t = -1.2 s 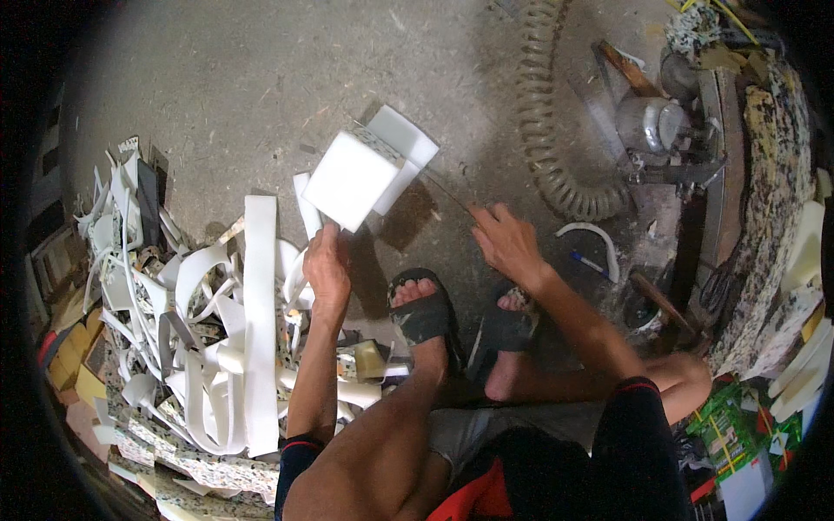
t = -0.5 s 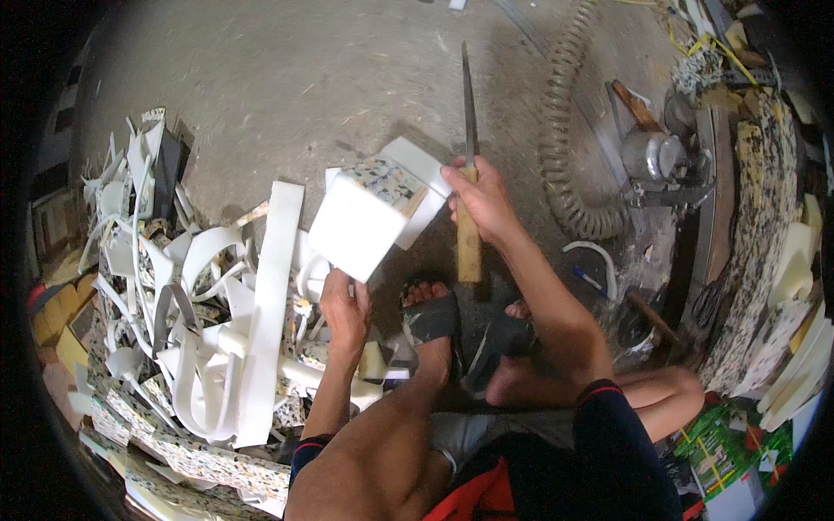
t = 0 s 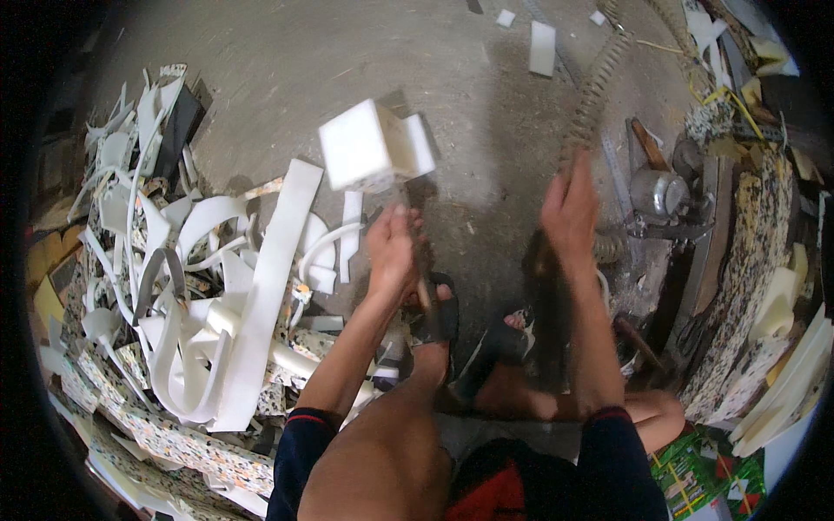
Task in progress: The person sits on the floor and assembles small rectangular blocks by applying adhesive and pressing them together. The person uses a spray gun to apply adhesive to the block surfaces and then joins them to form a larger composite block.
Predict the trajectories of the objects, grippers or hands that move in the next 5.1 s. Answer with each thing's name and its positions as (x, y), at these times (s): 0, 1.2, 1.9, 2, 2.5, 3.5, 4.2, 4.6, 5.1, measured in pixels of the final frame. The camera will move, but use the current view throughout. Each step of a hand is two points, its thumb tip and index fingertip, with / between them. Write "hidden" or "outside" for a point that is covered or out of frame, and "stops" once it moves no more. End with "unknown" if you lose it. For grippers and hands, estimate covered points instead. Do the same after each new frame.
foam block on a metal bracket: (370, 147) (401, 141) (395, 142) (388, 145) (387, 157) (110, 251) (80, 327) hidden hidden
long knife with wooden handle: (576, 159) (441, 199) (477, 257) (493, 268) (500, 258) (515, 235) stops
white rectangular foam offcut: (542, 48) (542, 48) (542, 48) (542, 48) (542, 48) (373, 77) hidden hidden hidden
left hand: (397, 209)/(412, 211) (427, 193)/(428, 196) (427, 188)/(429, 193) (420, 191)/(423, 195) (389, 237)/(405, 228) (161, 287)/(160, 278) (155, 382)/(161, 362) (91, 389)/(113, 332) outside/(626, 518)
right hand: (555, 177)/(577, 146) (459, 234)/(457, 213) (507, 305)/(504, 285) (521, 308)/(519, 288) (442, 157)/(435, 159) (388, 86)/(393, 73) (280, 332)/(280, 307) (304, 436)/(281, 404) (686, 422)/(726, 393)

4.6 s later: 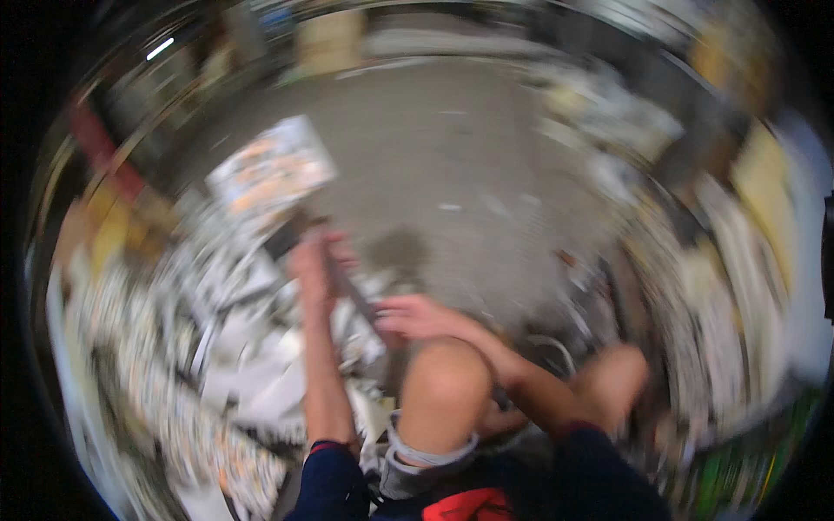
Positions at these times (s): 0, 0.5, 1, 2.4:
foam block on a metal bracket: (271, 172) (590, 141) (685, 244) (687, 244)
left hand: (310, 231)/(331, 234) (513, 301)/(511, 259) (475, 312)/(466, 285) (509, 247)/(485, 248)
right hand: (378, 323)/(366, 319) (594, 309)/(613, 287) (664, 317)/(672, 314) (583, 458)/(588, 456)

